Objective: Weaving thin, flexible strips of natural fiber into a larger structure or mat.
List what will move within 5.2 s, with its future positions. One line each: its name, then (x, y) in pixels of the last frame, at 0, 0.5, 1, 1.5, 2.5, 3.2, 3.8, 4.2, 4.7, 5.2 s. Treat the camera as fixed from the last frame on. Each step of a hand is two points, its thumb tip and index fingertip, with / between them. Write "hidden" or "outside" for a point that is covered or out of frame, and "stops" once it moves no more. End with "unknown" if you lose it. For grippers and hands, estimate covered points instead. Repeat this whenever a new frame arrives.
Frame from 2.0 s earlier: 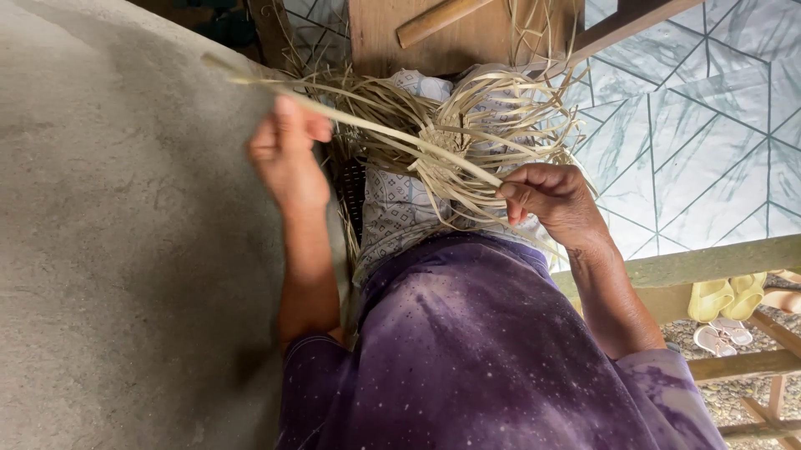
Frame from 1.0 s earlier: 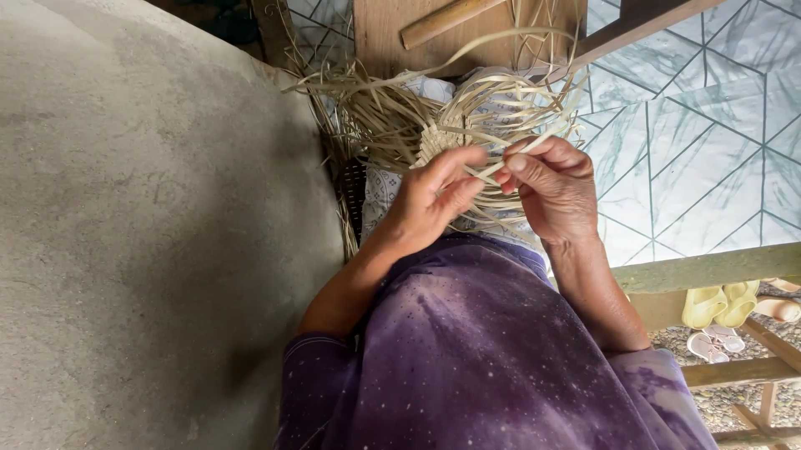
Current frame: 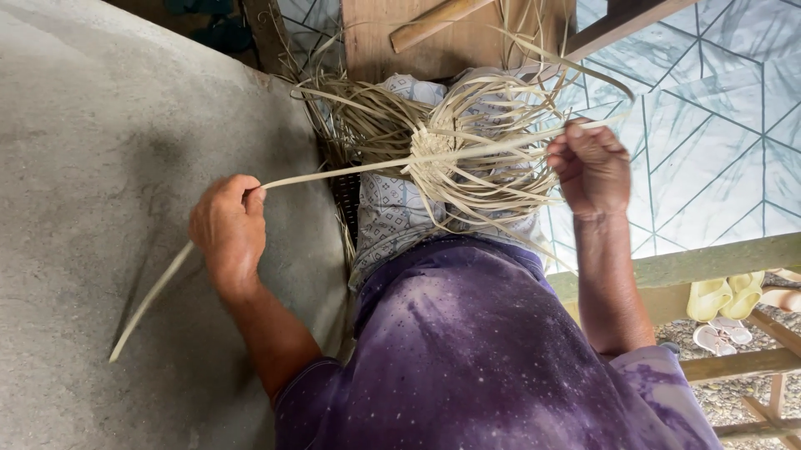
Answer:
single long fiber strip: (419, 160) (433, 167) (441, 155) (452, 138) (459, 143) (458, 114) (447, 119) (458, 132) (581, 96) (597, 94)
left hand: (271, 188)/(262, 187) (396, 181)/(399, 183) (359, 163)/(361, 151) (303, 183)/(300, 198) (400, 151)/(406, 138) (399, 137)/(401, 133) (410, 134)/(408, 137) (412, 139)/(407, 144) stops
right hand: (561, 131)/(562, 135) (466, 158)/(468, 158) (488, 139)/(492, 143) (581, 99)/(589, 107) (491, 126)/(499, 128) (569, 107)/(577, 106) (460, 137)/(451, 132) (488, 114)/(489, 115) (769, 42)/(768, 50) (798, 46)/(797, 67)

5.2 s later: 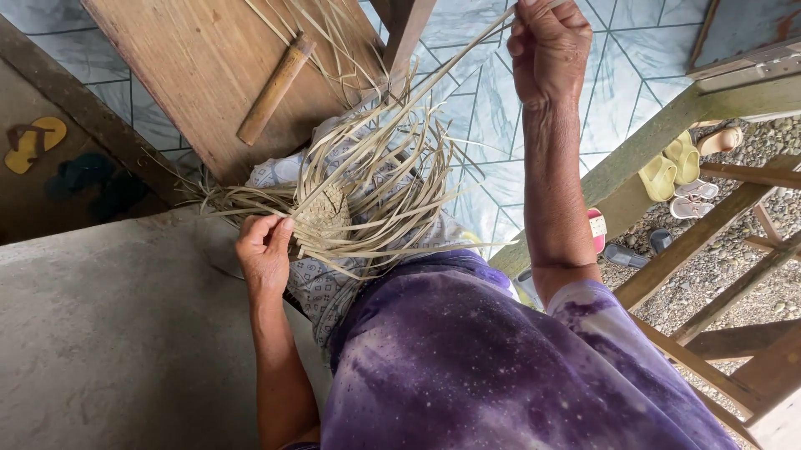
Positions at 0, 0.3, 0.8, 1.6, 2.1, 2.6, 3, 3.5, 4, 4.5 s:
woven fiber piece with loose strands: (322, 210) (313, 227) (299, 253) (310, 260) (311, 254) (307, 251) (308, 256) (310, 247) (317, 238) (316, 238)
single long fiber strip: (407, 104) (358, 153) (304, 214) hidden hidden hidden hidden hidden hidden hidden
left hand: (290, 220)/(285, 217) (280, 227)/(283, 232) (284, 251)/(288, 258) (278, 255)/(285, 265) (284, 250)/(289, 258) (287, 250)/(288, 247) (288, 246)/(297, 241) (293, 244)/(291, 246) (304, 240)/(299, 247) (302, 240)/(302, 246)
right hand: outside/(532, 10) (487, 22)/(496, 31) (309, 260)/(317, 264) (288, 245)/(256, 252) (282, 247)/(280, 247) (271, 244)/(281, 247) (293, 256)/(280, 259) (263, 239)/(266, 239) unknown

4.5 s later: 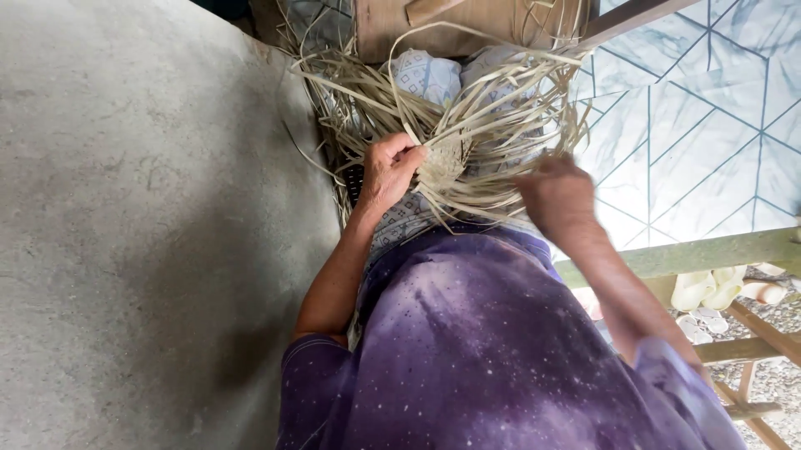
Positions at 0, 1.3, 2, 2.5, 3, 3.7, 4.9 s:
woven fiber piece with loose strands: (443, 157) (442, 144) (434, 148) (443, 141) (442, 148) (460, 130) (440, 142)
left hand: (426, 151)/(420, 157) (428, 154)/(417, 154) (414, 144)/(415, 155) (416, 138)/(416, 144) (420, 151)/(411, 156) (448, 145)/(443, 142) (440, 140)/(428, 135)
right hand: (519, 183)/(522, 185) (437, 184)/(453, 185) (440, 159)/(447, 151) (445, 182)/(447, 188) (440, 207)/(441, 208) (435, 182)/(440, 186) (425, 124)/(429, 127)

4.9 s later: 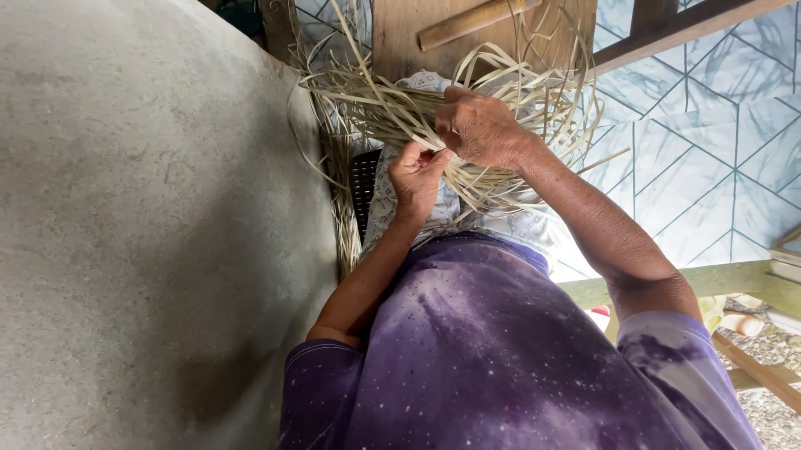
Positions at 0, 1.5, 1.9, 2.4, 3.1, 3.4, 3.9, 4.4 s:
woven fiber piece with loose strands: (453, 153) (461, 146) (462, 143) (447, 144) (429, 145) (425, 145) (435, 141) (439, 148)
left hand: (452, 152)/(441, 146) (462, 155)/(450, 148) (452, 160)/(439, 153) (443, 157)/(434, 151) (420, 153)/(412, 144) (423, 156)/(413, 145) (430, 159)/(422, 149) (420, 159)/(407, 154)
right hand: (441, 135)/(444, 137) (349, 186)/(351, 197) (345, 190)/(348, 199) (310, 261)/(318, 268) (456, 194)/(458, 152) (449, 194)/(454, 150) (452, 194)/(451, 169) (426, 199)/(445, 198)

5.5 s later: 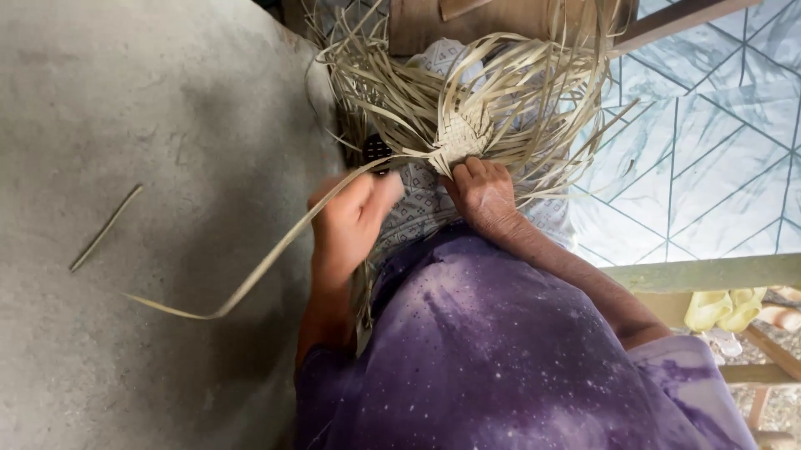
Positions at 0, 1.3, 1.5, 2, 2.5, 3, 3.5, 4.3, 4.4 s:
woven fiber piece with loose strands: (461, 135) (459, 130) (458, 129) (460, 127) (459, 123) (460, 116) (460, 123) stops
left hand: (393, 198)/(376, 214) (435, 155)/(426, 151) (433, 154)/(427, 145) (432, 146)/(428, 134) (432, 146)/(429, 137) (431, 145)/(434, 133) (431, 138)/(432, 137) (430, 147)/(431, 140) (429, 150)/(430, 140)
right hand: (443, 176)/(462, 181) (443, 171)/(437, 146) (443, 169)/(435, 146) (444, 168)/(434, 146) (440, 169)/(437, 143) (417, 163)/(422, 159) (427, 176)/(433, 175) (448, 172)/(450, 171) (443, 172)/(448, 172)

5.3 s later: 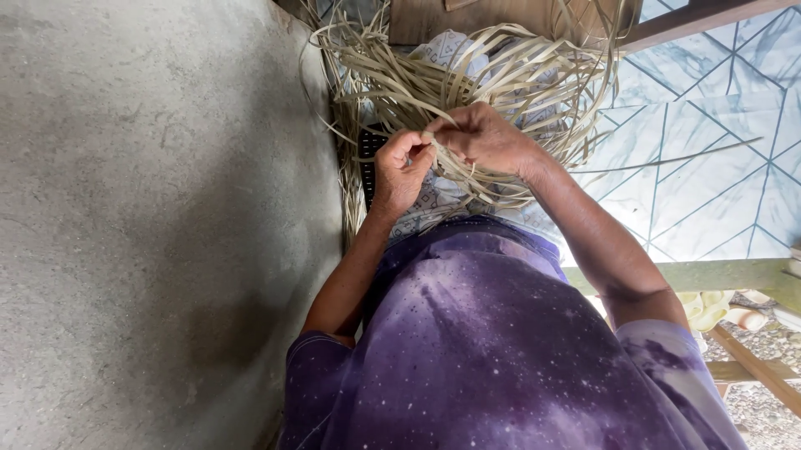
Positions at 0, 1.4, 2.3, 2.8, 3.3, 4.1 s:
woven fiber piece with loose strands: (456, 135) (465, 129) (466, 130) (469, 125) (463, 137) (462, 139)
left hand: (433, 147)/(429, 139) (437, 145)/(434, 141) (445, 151)/(444, 143) (448, 142)/(447, 139) (446, 144)/(443, 143) (449, 144)/(439, 146)
right hand: (441, 142)/(432, 149) (441, 177)/(450, 190) (455, 166)/(464, 171) (457, 174)/(457, 175) (451, 141)/(450, 152) (444, 123)/(445, 123)

